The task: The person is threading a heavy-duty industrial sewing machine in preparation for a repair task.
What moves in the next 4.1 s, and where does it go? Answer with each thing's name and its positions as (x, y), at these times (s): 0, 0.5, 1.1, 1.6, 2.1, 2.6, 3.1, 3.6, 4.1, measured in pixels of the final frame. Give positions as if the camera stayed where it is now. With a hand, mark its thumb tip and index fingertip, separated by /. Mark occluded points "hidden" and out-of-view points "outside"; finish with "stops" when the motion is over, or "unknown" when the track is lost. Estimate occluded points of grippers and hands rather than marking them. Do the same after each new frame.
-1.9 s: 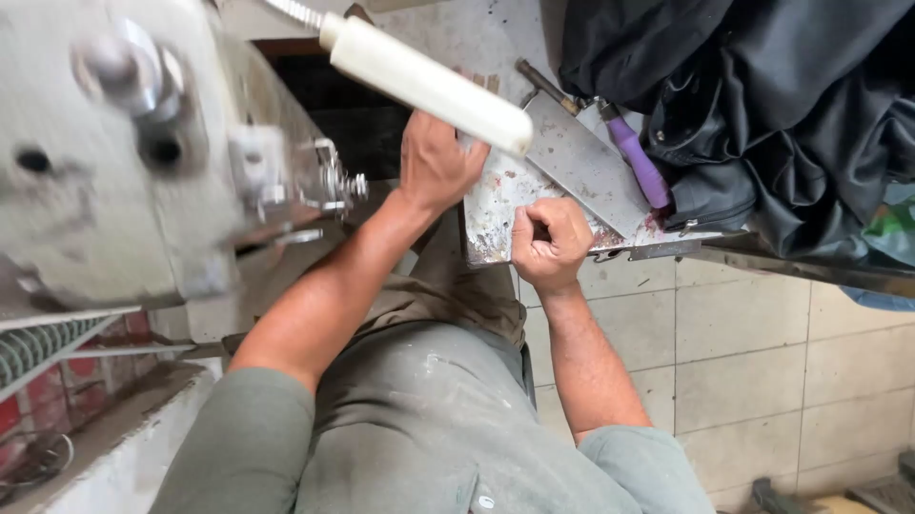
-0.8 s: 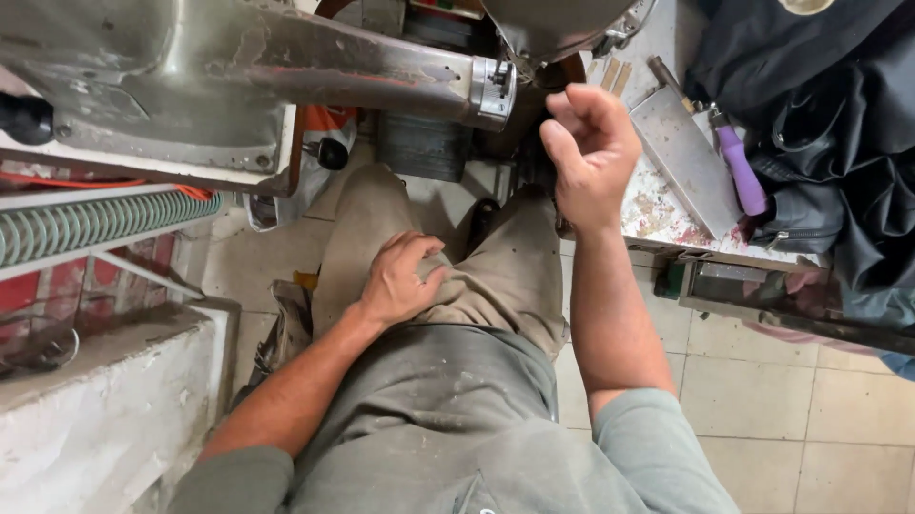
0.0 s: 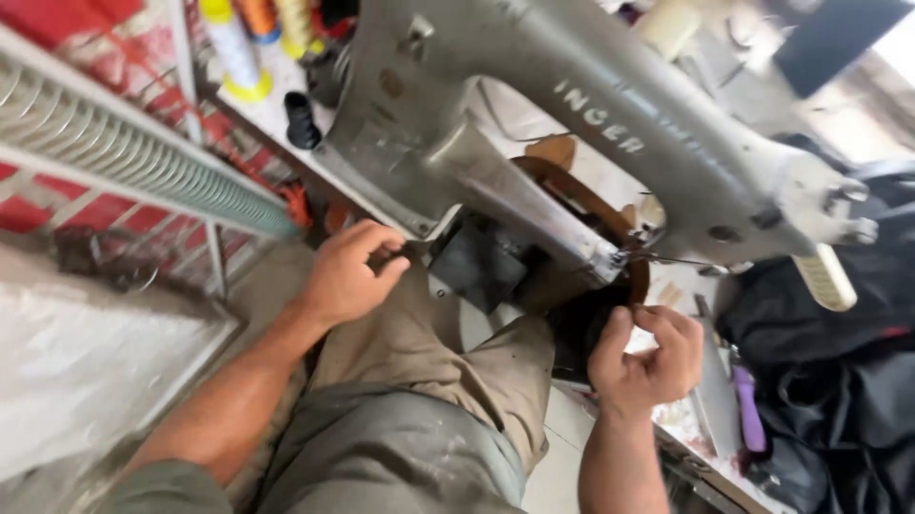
black thread spool: (302, 121) (302, 121) (302, 121) (302, 121) (302, 121) (286, 120) (166, 393) (349, 424) (350, 269)
left hand: (402, 260)/(400, 244) (412, 281)/(408, 263) (514, 141)/(498, 18) (392, 61)/(371, 54) unknown
right hand: (630, 308)/(638, 320) (709, 78)/(695, 43) (545, 84)/(560, 108) (417, 262)/(404, 264) (535, 376)/(537, 364) (520, 479)/(537, 425) (361, 344)/(344, 342) (425, 400)/(416, 401) (524, 479)/(534, 425)

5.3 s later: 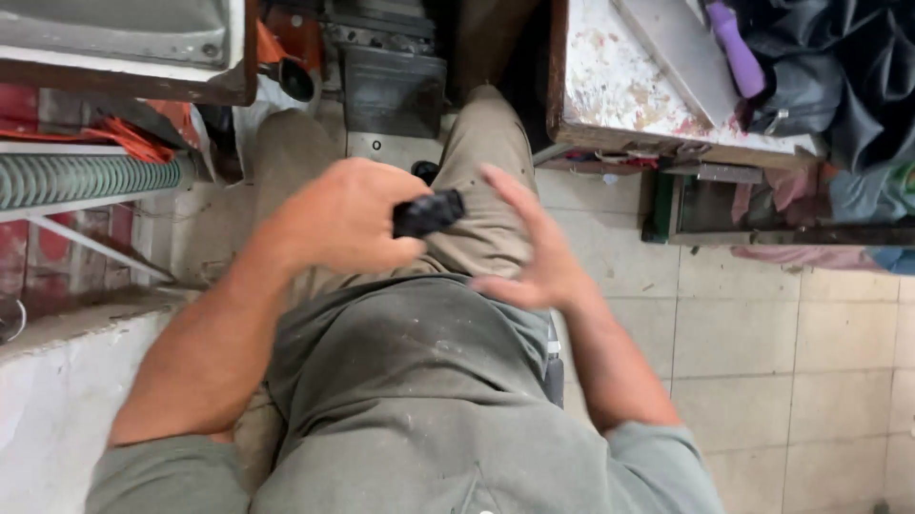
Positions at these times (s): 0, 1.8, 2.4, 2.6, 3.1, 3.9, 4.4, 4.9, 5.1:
black thread spool: (427, 213) hidden hidden (264, 237) (98, 267) outside outside outside outside
right hand: (468, 285)/(495, 179) (381, 187)/(375, 186) (364, 186)/(330, 160) (357, 236)/(319, 239) (204, 230)/(189, 246) outside outside outside unknown

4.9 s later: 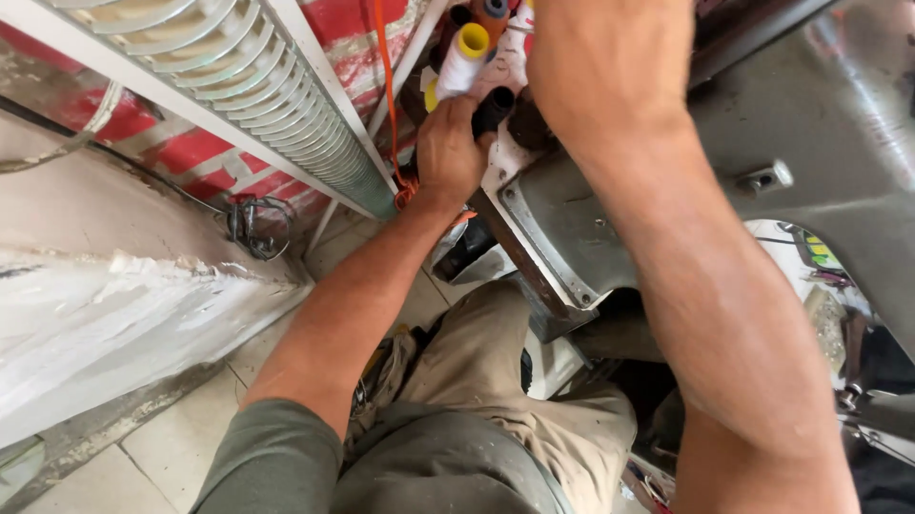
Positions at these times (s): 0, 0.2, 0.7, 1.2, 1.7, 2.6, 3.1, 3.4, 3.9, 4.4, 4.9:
black thread spool: (492, 110) (493, 98) (511, 120) (511, 120) (511, 120) (511, 120) (511, 120) (511, 120) (511, 120) hidden hidden
yellow spool of cream thread: (608, 87) (638, 95) (681, 475) (535, 321) (510, 150) (514, 164) stops
strand of cream thread: hidden hidden hidden (519, 383) hidden hidden outside outside outside outside outside
left hand: (491, 136)/(476, 104) (486, 124)/(471, 110) (479, 178)/(467, 170) (540, 355)/(540, 297) (519, 165)/(514, 121) (464, 180)/(458, 125) outside outside (857, 122)/(828, 113) outside outside
right hand: (581, 24)/(559, 21) (667, 113)/(683, 63) (694, 500)/(720, 456) (574, 383)/(531, 359) (594, 279)/(578, 297) unknown

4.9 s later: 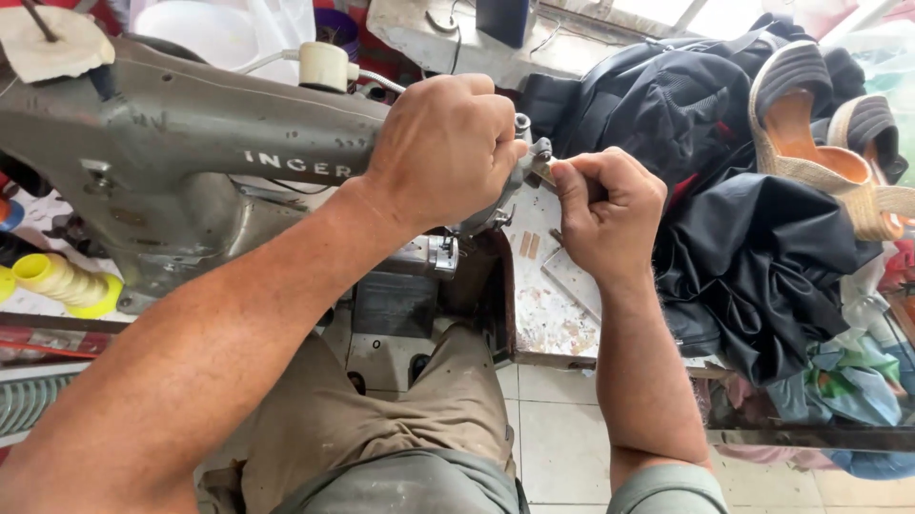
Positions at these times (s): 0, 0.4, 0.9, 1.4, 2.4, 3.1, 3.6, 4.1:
strand of cream thread: (540, 160) (534, 178) (553, 145) hidden hidden hidden hidden hidden
left hand: (526, 147)/(488, 156) (513, 154)/(474, 171) (543, 139)/(495, 155) (541, 140)/(492, 147) (545, 145)/(492, 155) (543, 149)/(502, 146) unknown
right hand: (560, 160)/(564, 178) (542, 186)/(559, 214) (566, 136)/(578, 170) (542, 226)/(547, 250) (492, 251)/(505, 270) (550, 195)/(550, 217) (517, 250)/(523, 267) (508, 278)/(515, 290)

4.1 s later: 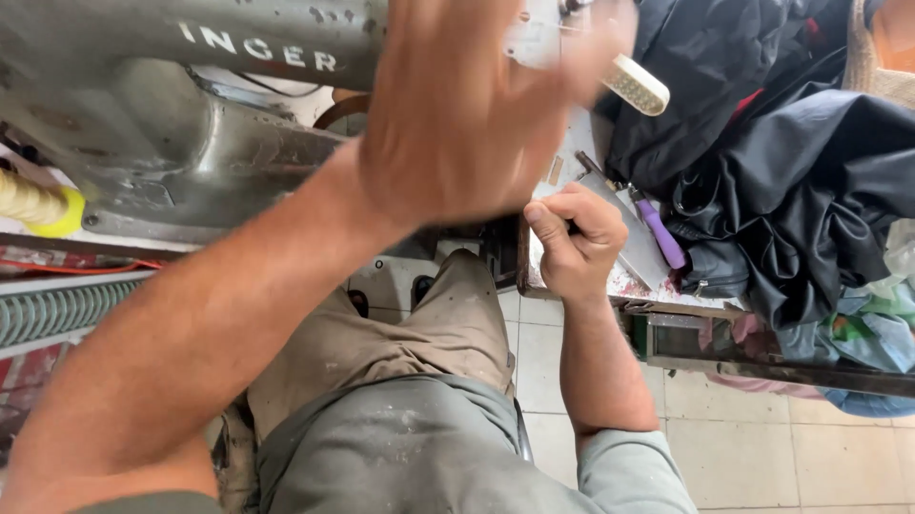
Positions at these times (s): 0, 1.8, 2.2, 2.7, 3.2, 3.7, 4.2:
strand of cream thread: hidden (518, 190) (517, 183) (513, 175) (524, 161) (547, 183) (533, 182)
right hand: (532, 208)/(538, 222) (534, 204)/(562, 191) (527, 199)/(563, 185) (529, 178)/(565, 166) (537, 160)/(573, 155) (546, 151)/(570, 154) (540, 159)/(569, 157)

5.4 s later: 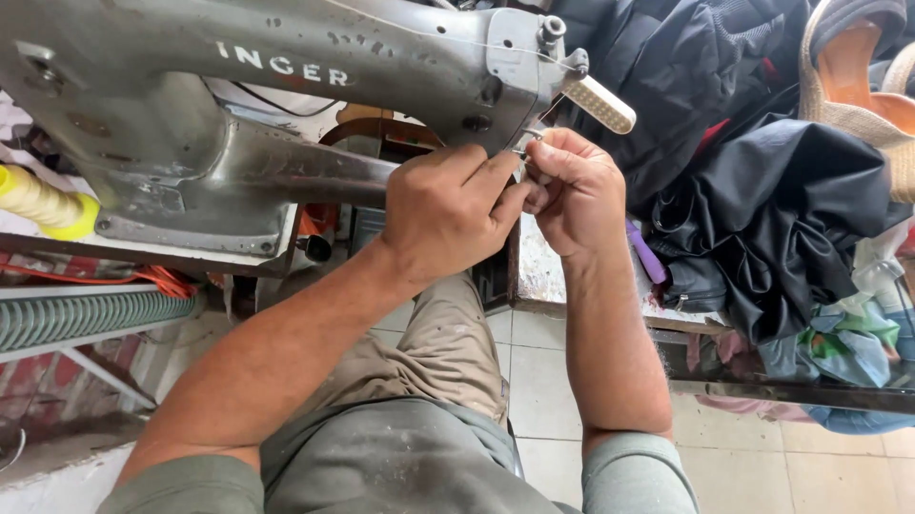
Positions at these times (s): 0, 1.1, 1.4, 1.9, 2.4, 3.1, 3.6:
strand of cream thread: (530, 146) (513, 190) (465, 253) (466, 193) (450, 201) (464, 216) (469, 217)
left hand: (510, 175)/(515, 161) (501, 221)/(494, 242) (459, 285)/(443, 298) (438, 181)/(440, 193) (434, 173)/(461, 156) (388, 166)/(343, 166) (454, 185)/(446, 163)
right hand: (538, 150)/(537, 157) (500, 254)/(542, 190) (511, 221)/(492, 207) (478, 194)/(481, 203) (448, 210)/(455, 231) (460, 226)/(461, 238) (463, 229)/(462, 240)

